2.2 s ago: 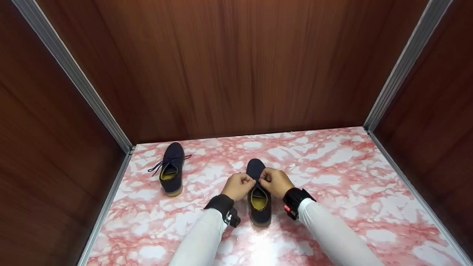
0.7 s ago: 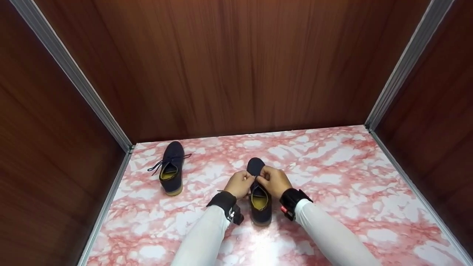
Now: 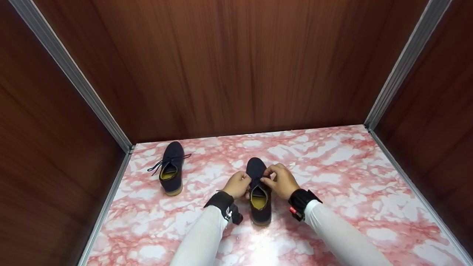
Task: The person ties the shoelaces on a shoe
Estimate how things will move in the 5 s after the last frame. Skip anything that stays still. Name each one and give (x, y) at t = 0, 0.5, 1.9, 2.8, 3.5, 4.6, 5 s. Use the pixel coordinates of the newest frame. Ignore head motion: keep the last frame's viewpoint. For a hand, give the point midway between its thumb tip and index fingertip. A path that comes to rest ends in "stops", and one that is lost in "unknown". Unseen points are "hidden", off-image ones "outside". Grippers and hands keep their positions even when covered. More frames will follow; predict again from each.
left hand: (253, 178) (254, 178) (254, 179) (248, 176) (241, 178) (247, 181) (246, 181)
right hand: (267, 176) (268, 188) (260, 195) (267, 186) (276, 171) (284, 172) (292, 172)

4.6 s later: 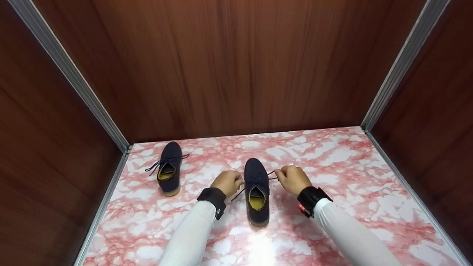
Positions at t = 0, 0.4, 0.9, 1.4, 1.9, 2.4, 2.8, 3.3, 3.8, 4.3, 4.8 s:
navy shoe with yellow insole: (256, 191) (256, 191) (256, 191) (256, 191) (256, 191) (256, 191) (257, 192) (252, 187) (227, 172) (211, 171) (210, 167)
dark navy shoelace: (256, 182) (257, 181) (257, 182) (257, 184) (256, 184) (256, 184) (256, 184) (251, 182) (226, 167) (210, 164) (209, 160)
left hand: (246, 181) (244, 182) (240, 184) (240, 187) (241, 187) (248, 195) (258, 201) (257, 200) (226, 181) (207, 176) (213, 177)
right hand: (282, 173) (290, 172) (294, 175) (295, 177) (291, 181) (280, 191) (271, 199) (263, 194) (237, 180) (224, 179) (224, 181)

